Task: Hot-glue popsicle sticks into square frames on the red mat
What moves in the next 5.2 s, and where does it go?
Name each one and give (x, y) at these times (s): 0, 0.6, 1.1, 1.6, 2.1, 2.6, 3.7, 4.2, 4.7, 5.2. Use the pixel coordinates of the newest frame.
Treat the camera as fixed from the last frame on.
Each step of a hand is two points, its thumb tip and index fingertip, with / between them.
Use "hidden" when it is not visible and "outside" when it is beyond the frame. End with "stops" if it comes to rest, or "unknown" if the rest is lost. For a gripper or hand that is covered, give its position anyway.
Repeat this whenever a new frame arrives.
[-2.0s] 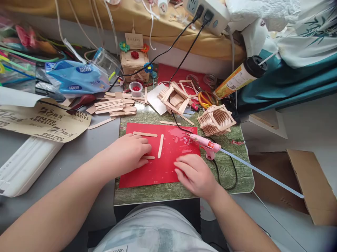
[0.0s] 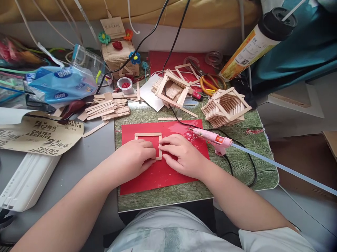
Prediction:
square popsicle stick frame: (148, 146) (148, 145) (150, 146) (150, 146) (153, 147) (146, 154) (150, 145) (163, 144) (165, 147) (157, 138)
left hand: (153, 157)/(151, 163) (154, 158)/(151, 163) (154, 148)/(161, 137) (153, 145)/(163, 136) (148, 140)/(155, 129) (128, 127)/(129, 126) (139, 132)/(138, 121) (162, 144)/(164, 143) (160, 148)/(170, 144) (142, 126)/(140, 118)
right hand: (165, 154)/(157, 152) (163, 156)/(158, 154) (164, 155)/(159, 154) (164, 154)/(159, 153) (168, 152)/(167, 149) (167, 152)/(157, 151) (168, 144)/(157, 134) (170, 145)/(163, 144) (166, 153)/(156, 151) (177, 154)/(175, 138)

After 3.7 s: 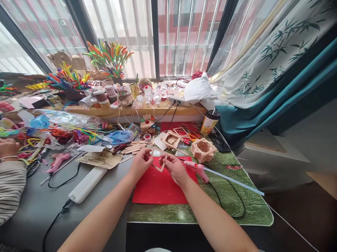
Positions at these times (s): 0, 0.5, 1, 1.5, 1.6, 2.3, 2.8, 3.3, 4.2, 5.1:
square popsicle stick frame: (157, 162) (162, 158) (163, 159) (160, 154) (161, 155) (163, 154) (164, 155) (162, 159) (157, 164) (153, 149)
left hand: (152, 156)/(153, 151) (162, 160)/(162, 156) (162, 162)/(165, 157) (155, 150)/(154, 147) (155, 150)/(155, 148) (156, 153)/(154, 153) (155, 154)/(154, 154) (156, 149)/(155, 151) (158, 150)/(156, 153) (145, 141)/(144, 144)
right hand: (164, 157)/(161, 156) (165, 158)/(163, 159) (163, 162)/(159, 160) (168, 163)/(166, 154) (168, 164)/(166, 154) (171, 158)/(172, 154) (170, 161)/(172, 158) (169, 158)/(168, 155) (169, 159)/(168, 161) (167, 157)/(169, 155)

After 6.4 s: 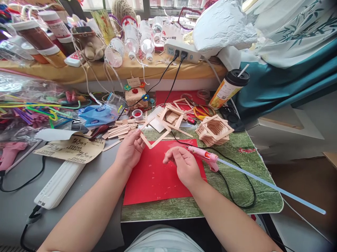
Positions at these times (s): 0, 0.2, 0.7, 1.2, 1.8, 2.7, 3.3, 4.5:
square popsicle stick frame: (155, 131) (159, 129) (165, 134) (166, 138) (165, 139) (179, 131) (175, 133) (178, 136)
left hand: (141, 130)/(139, 131) (146, 133)/(144, 135) (159, 148)/(156, 150) (163, 156)/(159, 158) (166, 159)/(162, 161) (157, 143)/(156, 149) (162, 147)/(161, 149) (154, 139)/(151, 140)
right hand: (172, 149)/(168, 157) (167, 150)/(172, 141) (176, 146)/(180, 137) (182, 145)/(182, 141) (189, 139)/(184, 141) (187, 141)/(186, 141) (180, 143)/(179, 143) (182, 142)/(180, 144)

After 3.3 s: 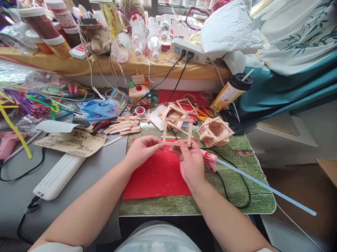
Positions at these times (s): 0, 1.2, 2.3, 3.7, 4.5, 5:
square popsicle stick frame: (177, 132) (181, 135) (176, 135) (170, 131) (174, 118) (172, 117)
left hand: (165, 145)/(163, 147) (157, 137)/(153, 138) (162, 147)/(162, 146) (155, 136)/(146, 137) (143, 126)/(144, 132) (143, 128)/(141, 134)
right hand: (182, 142)/(182, 142) (185, 141)/(182, 143) (180, 143)/(177, 144) (176, 142)/(173, 145) (179, 130)/(176, 134) (179, 122)/(177, 126)

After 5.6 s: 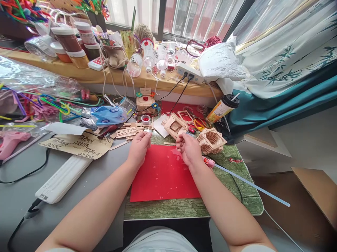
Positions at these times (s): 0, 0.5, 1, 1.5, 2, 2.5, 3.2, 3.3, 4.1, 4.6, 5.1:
square popsicle stick frame: (175, 127) (174, 124) (172, 124) (172, 124) (173, 125) (175, 125) (175, 126) (176, 126) (182, 135) stops
left hand: (152, 133)/(148, 139) (151, 132)/(148, 138) (150, 132)/(148, 138) (151, 132)/(147, 139) (151, 132)/(148, 139) (152, 133)/(148, 138) (152, 133)/(148, 139) (151, 132)/(149, 139) (151, 132)/(150, 139) (129, 131)/(130, 129) (129, 133)/(130, 131)
right hand: (182, 130)/(180, 136) (174, 135)/(171, 132) (173, 133)/(172, 131) (175, 134)/(174, 133) (178, 138)/(178, 137) (178, 138)/(179, 137) (180, 140)/(179, 138) (182, 139)/(180, 139) (164, 144)/(163, 146) (150, 168)/(149, 170) (150, 167)/(148, 169)

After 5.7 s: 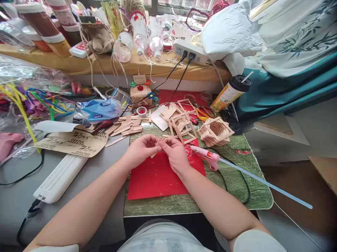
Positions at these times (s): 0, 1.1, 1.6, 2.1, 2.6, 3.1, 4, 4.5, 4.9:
wooden popsicle stick: (155, 149) (148, 156) (147, 153) (151, 139) stops
wooden popsicle stick: hidden (161, 155) (156, 159) (156, 159) (156, 160) (154, 157) (155, 161) (154, 162) (153, 159)
wooden popsicle stick: hidden (157, 153) (159, 156) (159, 155) (163, 150) stops
wooden popsicle stick: hidden (162, 153) (165, 160) hidden hidden hidden hidden (168, 159) (164, 161)
left hand: (164, 148)/(160, 145) (149, 155)/(147, 154) (148, 151)/(151, 146) (149, 141)/(149, 139) (157, 158)/(151, 153) (155, 154)/(151, 154) (154, 163)/(156, 162) (151, 163)/(153, 166) (152, 159)/(154, 159)
right hand: (160, 142)/(162, 143) (157, 148)/(157, 143) (161, 151)/(159, 143) (161, 157)/(160, 156) (167, 154)/(163, 152) (164, 152)/(165, 155) (164, 150)/(160, 151) (167, 161)/(170, 160) (169, 161)/(168, 165)

